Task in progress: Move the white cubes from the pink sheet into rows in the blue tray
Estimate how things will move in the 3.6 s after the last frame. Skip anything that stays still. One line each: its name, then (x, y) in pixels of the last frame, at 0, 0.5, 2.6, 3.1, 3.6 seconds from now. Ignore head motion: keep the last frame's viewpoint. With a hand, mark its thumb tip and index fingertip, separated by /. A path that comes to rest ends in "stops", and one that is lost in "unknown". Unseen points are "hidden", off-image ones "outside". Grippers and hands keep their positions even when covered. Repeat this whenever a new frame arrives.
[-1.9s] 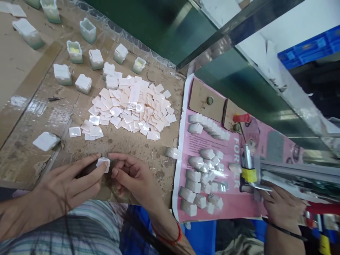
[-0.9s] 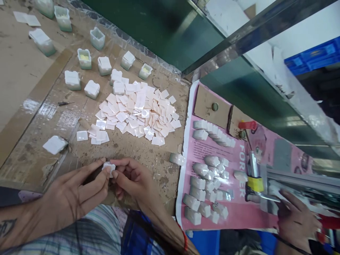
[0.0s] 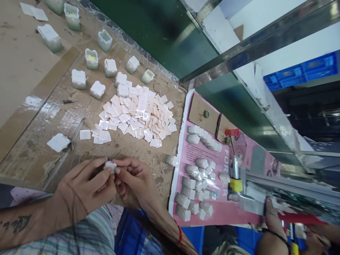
white cube: (110, 167) (109, 169) (115, 212) (120, 191) (131, 210)
left hand: (107, 175)/(112, 180) (100, 179)/(109, 176) (106, 207)/(125, 206) (106, 199)/(125, 184) (124, 220)/(136, 193)

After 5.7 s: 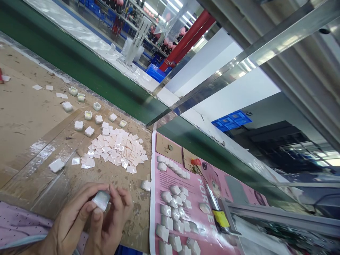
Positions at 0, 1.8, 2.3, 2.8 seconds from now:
white cube: (101, 200) (96, 198) stops
left hand: (95, 198)/(105, 190) (96, 194)/(94, 185) unknown

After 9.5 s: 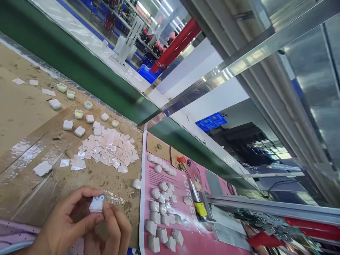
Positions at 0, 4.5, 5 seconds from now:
white cube: (97, 204) hidden (87, 212)

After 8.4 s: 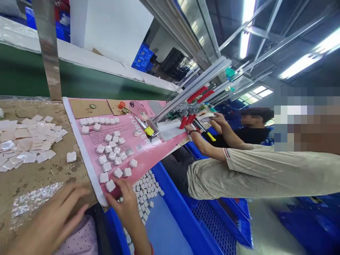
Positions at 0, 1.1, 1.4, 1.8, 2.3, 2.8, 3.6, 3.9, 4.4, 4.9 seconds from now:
white cube: (110, 186) (113, 179) (113, 181) (112, 180) (122, 177) (113, 178) hidden hidden hidden hidden
row of white cubes: (117, 175) (118, 176) (118, 177) (116, 179) (122, 177) (116, 178) (148, 190) (170, 219) (160, 235) (164, 235)
left hand: (93, 202)/(97, 190) (110, 190)/(112, 172) (111, 188)/(114, 177) (114, 187)/(113, 170) (122, 187)/(120, 172) (110, 189)/(111, 173) (149, 195)/(143, 186) (167, 223)/(166, 215) (162, 247)/(160, 237) (162, 249)/(165, 242)
right hand: (107, 194)/(112, 180) (128, 181)/(125, 174) (122, 174)/(123, 165) (125, 181)/(121, 172) (132, 180)/(133, 166) (125, 182)/(122, 168) (162, 191)/(153, 183) (178, 224)/(174, 215) (161, 237)/(160, 229) (168, 234)/(169, 226)

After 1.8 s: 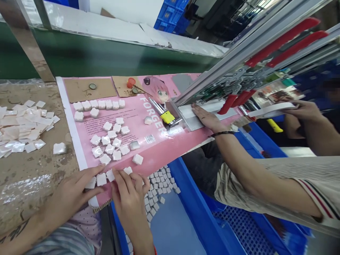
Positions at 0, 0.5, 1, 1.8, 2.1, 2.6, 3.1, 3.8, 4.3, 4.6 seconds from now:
white cube: (101, 179) (113, 176) (103, 177) hidden hidden hidden hidden hidden hidden hidden
row of white cubes: (107, 177) (115, 175) (108, 176) (147, 196) (178, 226) (166, 229) (170, 232) (161, 222) (164, 220) hidden
left hand: (102, 187)/(103, 167) (111, 189)/(112, 170) (96, 190)/(101, 170) (144, 208)/(140, 191) (172, 231)/(172, 221) (167, 242)/(166, 231) (166, 245)/(171, 239) (157, 220)/(166, 217) (157, 228)/(166, 226) (169, 245)/(176, 239)
right hand: (116, 183)/(113, 171) (127, 180)/(130, 163) (117, 183)/(114, 166) (166, 203)/(155, 189) (188, 236)/(183, 223) (167, 232)/(166, 224) (176, 232)/(179, 224) (173, 216)/(175, 214) unknown

